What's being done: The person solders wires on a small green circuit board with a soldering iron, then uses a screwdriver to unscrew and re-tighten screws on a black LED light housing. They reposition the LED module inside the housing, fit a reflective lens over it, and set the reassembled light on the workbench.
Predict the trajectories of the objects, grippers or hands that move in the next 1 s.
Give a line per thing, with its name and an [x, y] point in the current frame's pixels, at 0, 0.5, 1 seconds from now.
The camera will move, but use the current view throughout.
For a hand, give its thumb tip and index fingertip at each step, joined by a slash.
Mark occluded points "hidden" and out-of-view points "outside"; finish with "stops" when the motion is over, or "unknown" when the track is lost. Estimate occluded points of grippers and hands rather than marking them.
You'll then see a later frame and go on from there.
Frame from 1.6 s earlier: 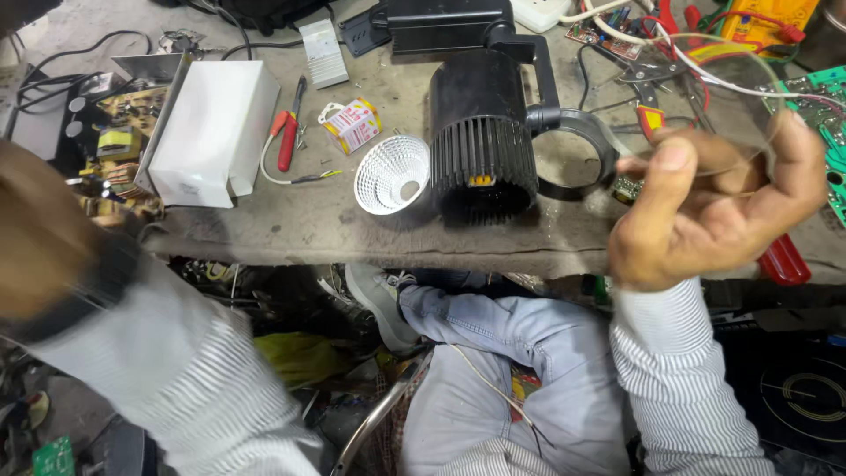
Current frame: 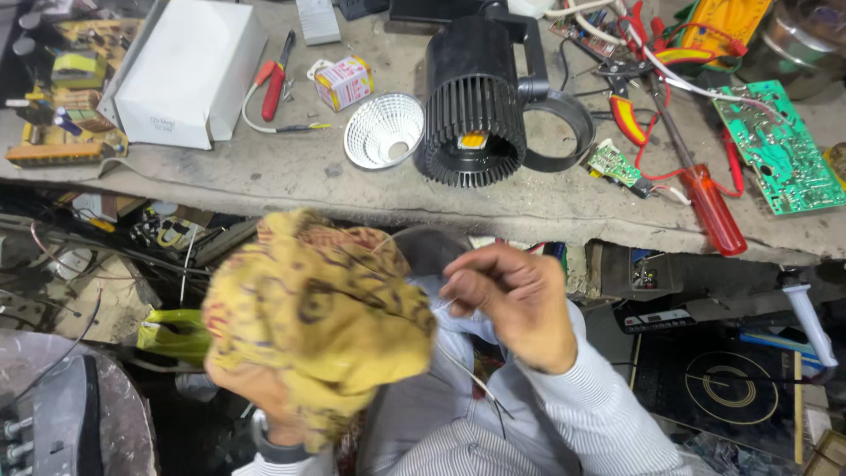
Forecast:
clear round glass lens: [426, 264] [406, 314] [381, 378]
yellow patterned cloth: [317, 311] [340, 347] hidden
right hand: [460, 279]/[454, 271] [371, 331]/[368, 267] [392, 401]/[370, 345]

